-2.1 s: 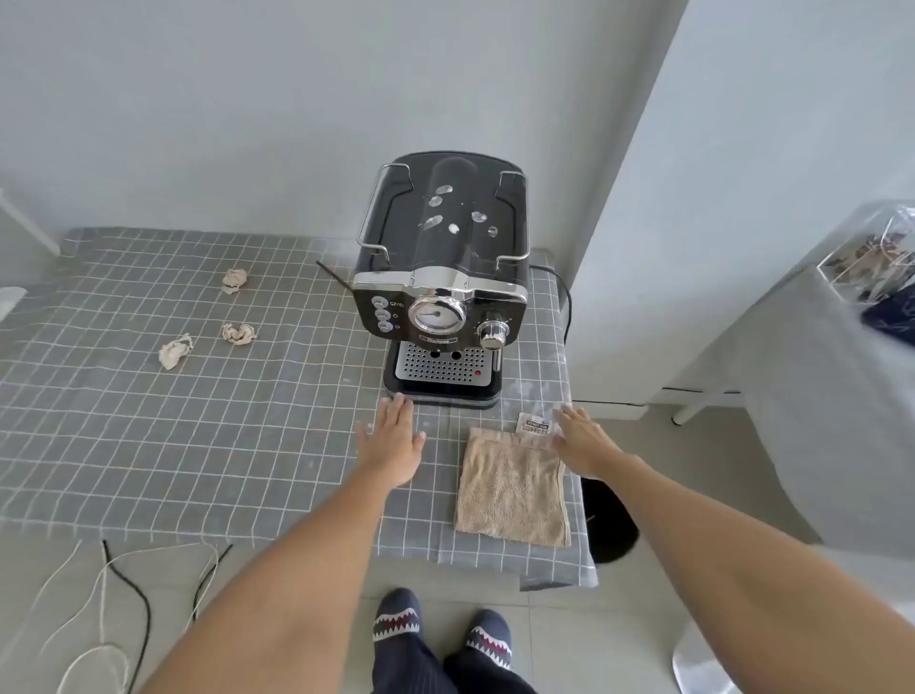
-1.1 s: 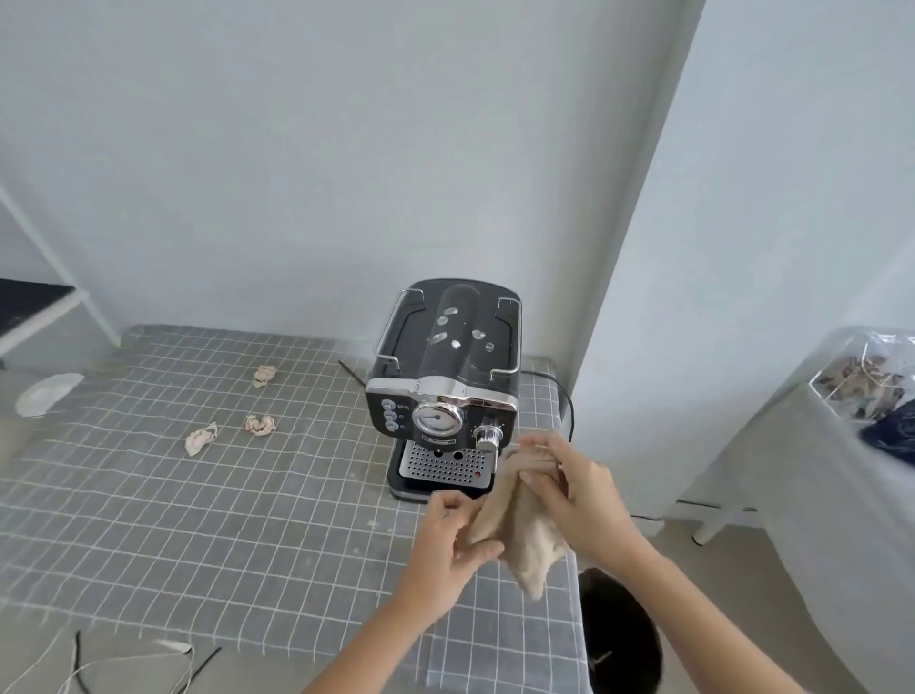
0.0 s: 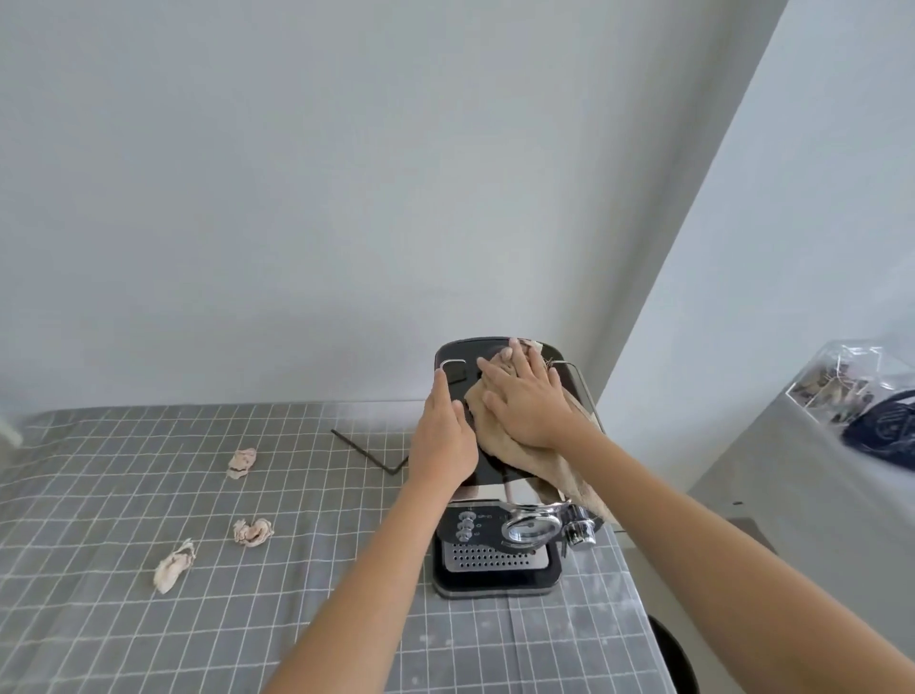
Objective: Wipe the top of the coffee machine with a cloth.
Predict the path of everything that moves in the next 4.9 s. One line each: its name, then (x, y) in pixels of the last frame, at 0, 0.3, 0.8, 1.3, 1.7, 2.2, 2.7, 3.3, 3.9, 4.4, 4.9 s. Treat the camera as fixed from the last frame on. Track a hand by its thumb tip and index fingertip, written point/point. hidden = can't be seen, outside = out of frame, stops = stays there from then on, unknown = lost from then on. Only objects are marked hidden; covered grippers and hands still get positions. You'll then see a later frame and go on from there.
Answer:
beige cloth: (526, 441) (540, 463) (536, 471) (526, 474) (569, 383) (527, 442) (534, 449) (521, 409) (539, 448) (529, 437) (519, 432)
left hand: (455, 398)/(439, 365) (449, 405)/(438, 368) (445, 405)/(440, 367) (446, 402)/(442, 368) (447, 402)/(444, 365) (446, 401)/(441, 367) (445, 404)/(437, 369) (457, 420)/(461, 385) (449, 444)/(445, 399) stops
right hand: (489, 389)/(480, 355) (507, 415)/(480, 395) (496, 426)/(496, 370) (512, 427)/(514, 386) (573, 313)/(555, 319) (482, 374)/(495, 348) (494, 394)/(483, 366) (500, 348)/(487, 343) (490, 410)/(475, 423) (496, 390)/(494, 355) (495, 377)/(495, 353)

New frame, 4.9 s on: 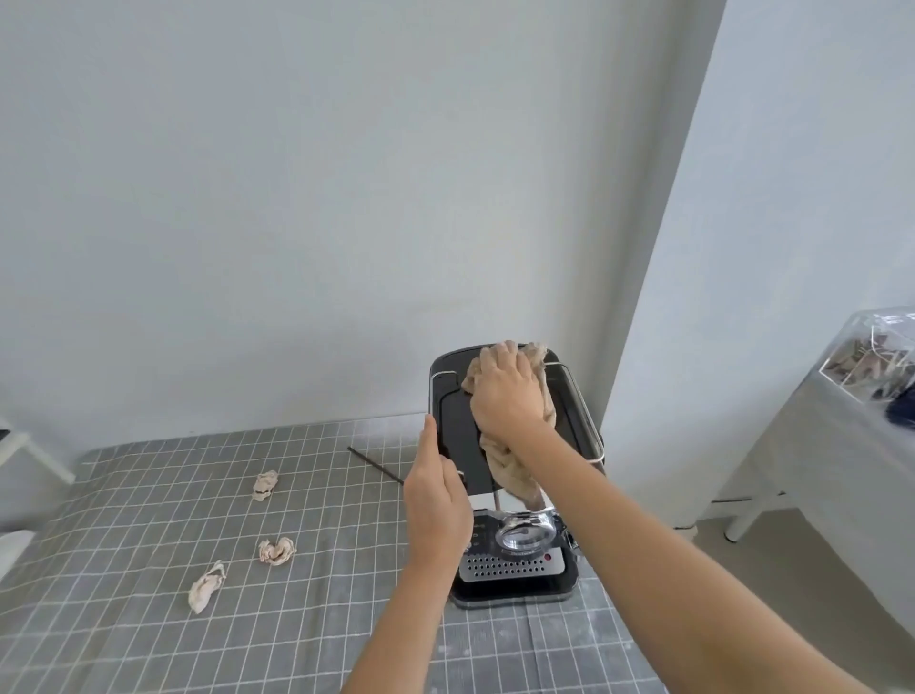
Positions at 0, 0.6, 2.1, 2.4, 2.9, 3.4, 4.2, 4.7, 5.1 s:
beige cloth: (512, 436) (531, 483) (535, 481) (518, 477) (566, 505) (581, 514) (553, 449) (581, 492) (670, 636)
left hand: (438, 457)/(428, 412) (435, 456)/(426, 411) (438, 451)/(428, 412) (445, 410)/(432, 389) (452, 395)/(430, 377) (452, 398)/(428, 378) (444, 399)/(425, 379) stops
right hand: (483, 384)/(484, 360) (503, 442)/(526, 402) (483, 451)/(474, 409) (488, 403)/(508, 369) (551, 511)/(533, 481) (573, 519)/(554, 492) (486, 445)/(478, 453) (581, 534)/(541, 498) (660, 591)/(630, 550)

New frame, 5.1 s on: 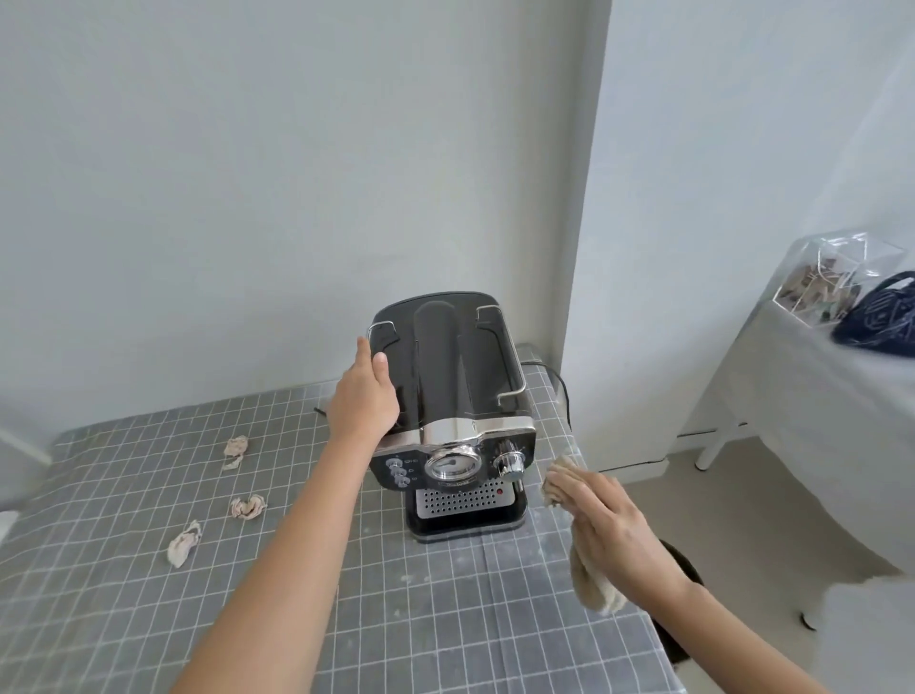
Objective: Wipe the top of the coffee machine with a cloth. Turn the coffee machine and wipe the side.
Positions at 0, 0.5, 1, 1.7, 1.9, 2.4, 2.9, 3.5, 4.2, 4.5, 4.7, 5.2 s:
beige cloth: (586, 544) (597, 577) (597, 577) (597, 577) (597, 577) (597, 577) (598, 574) (588, 606) (551, 494) (532, 485) (563, 456) (548, 462)
black coffee machine: (450, 412) (450, 412) (447, 408) (438, 395) (446, 397) (448, 409) (462, 415) stops
left hand: (376, 352)/(359, 335) (368, 360)/(366, 377) (368, 367)/(360, 353) (381, 316)/(381, 314) (408, 297)/(411, 301) (423, 306)/(428, 309) (507, 401)/(533, 371) (494, 424)/(530, 387) (491, 416)/(532, 392) (488, 415)/(531, 396) (497, 410)/(538, 393) (498, 413)/(538, 396)
right hand: (581, 507)/(553, 473) (573, 411)/(561, 404) (511, 347)/(515, 363) (489, 359)/(486, 380) (454, 385)/(452, 405) (432, 412)/(423, 428) (576, 569)/(566, 533) (531, 580)/(543, 550) (562, 455)/(567, 434) (517, 462)/(541, 439) (565, 442)/(579, 411) (542, 439)/(568, 418)

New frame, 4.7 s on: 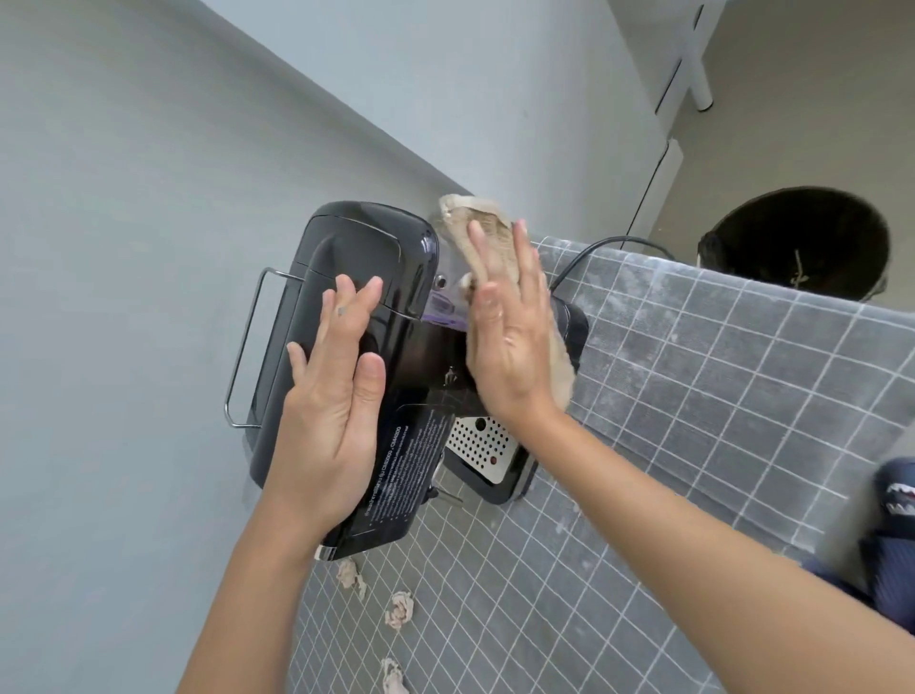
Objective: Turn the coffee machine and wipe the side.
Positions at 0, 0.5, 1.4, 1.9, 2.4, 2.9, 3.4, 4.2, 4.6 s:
beige cloth: (508, 293) (497, 322) (638, 421) (508, 329) (525, 333) (549, 366) (541, 360) (552, 421) (608, 410)
left hand: (375, 350)/(382, 275) (384, 348)/(392, 277) (372, 353)/(366, 276) (354, 346)/(366, 277) (369, 346)/(373, 275) stops
right hand: (496, 276)/(485, 223) (469, 305)/(479, 245) (621, 401)/(605, 388) (514, 291)/(543, 260) (527, 308)/(555, 267) (548, 360)/(563, 329) (539, 368)/(540, 337) (540, 372)/(550, 344) (627, 366)/(671, 320)

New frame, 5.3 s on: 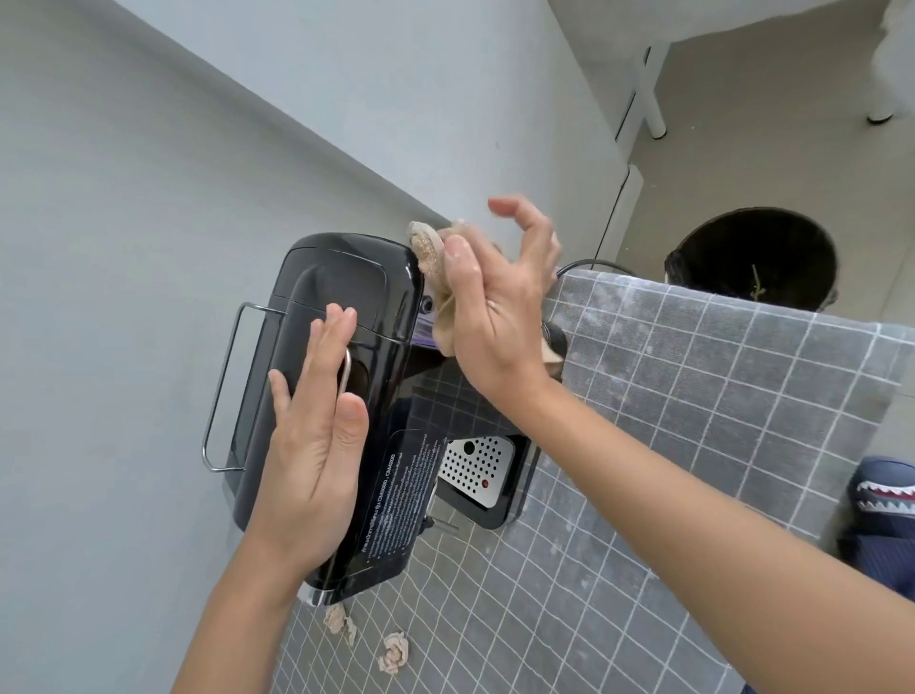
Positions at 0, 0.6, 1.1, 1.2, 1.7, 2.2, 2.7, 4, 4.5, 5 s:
beige cloth: (457, 293) (504, 356) (545, 381) (542, 380) (510, 398) (499, 390) (503, 413) (628, 484) stops
left hand: (362, 382)/(359, 305) (368, 378)/(360, 302) (374, 384)/(373, 305) (372, 385)/(373, 306) (364, 379)/(363, 302) (358, 385)/(360, 302) (357, 387)/(361, 303) (347, 381)/(324, 308) (191, 389)/(209, 368) (208, 387)/(235, 386)
right hand: (457, 241)/(431, 254) (418, 312)/(405, 256) (542, 349)/(543, 322) (538, 348)/(546, 319) (483, 329)/(499, 285) (462, 324)/(490, 278) (442, 343)/(483, 292) (526, 434)/(518, 402) (317, 415)/(349, 439) (315, 367)/(319, 413)

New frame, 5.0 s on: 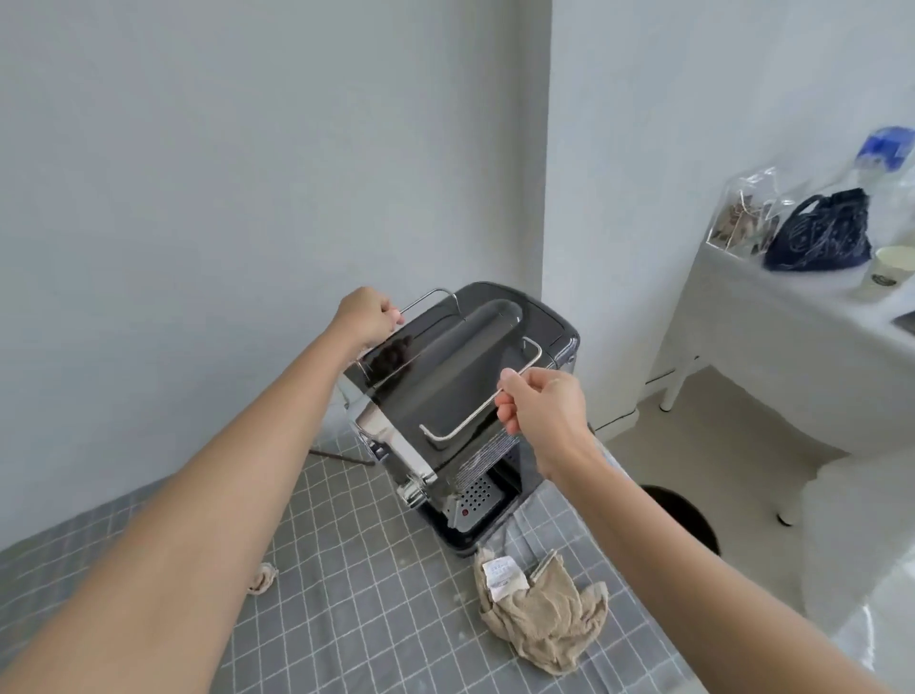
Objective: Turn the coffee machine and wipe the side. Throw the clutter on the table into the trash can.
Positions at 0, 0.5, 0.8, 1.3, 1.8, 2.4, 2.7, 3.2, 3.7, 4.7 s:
black coffee machine: (457, 412) (443, 393) (450, 406) (458, 407) (449, 404) stops
crumpled tissue with a small tail: (215, 522) (215, 522) (215, 522) (215, 522) (215, 522) (215, 522) (215, 522) (218, 511) (228, 535) (455, 591)
elongated crumpled tissue: (184, 644) (184, 644) (184, 644) (184, 644) (184, 644) (202, 631) (194, 631) (207, 514) (221, 534) (455, 590)
round crumpled tissue: (263, 578) (263, 578) (263, 578) (263, 578) (263, 578) (263, 578) (253, 586) (282, 567) (363, 444) (574, 586)
bent black straw: (340, 456) (340, 456) (340, 456) (340, 456) (340, 456) (340, 456) (340, 456) (340, 456) (335, 454) (530, 559)
left hand: (391, 312)/(399, 324) (345, 362)/(354, 364) (351, 383)/(357, 386) (363, 385)/(365, 388) (125, 523)/(124, 510) (196, 663)/(193, 621) (179, 649)/(194, 626) (239, 504)/(209, 482) (232, 528)/(225, 532) (479, 579)/(480, 569)
right hand: (509, 375)/(500, 399) (495, 294)/(499, 313) (488, 303)/(493, 321) (496, 296)/(522, 312) (226, 386)/(249, 393) (242, 567)/(239, 548) (264, 592)/(218, 585) (311, 572)/(271, 575) (347, 460)/(354, 445) (575, 584)/(561, 593)

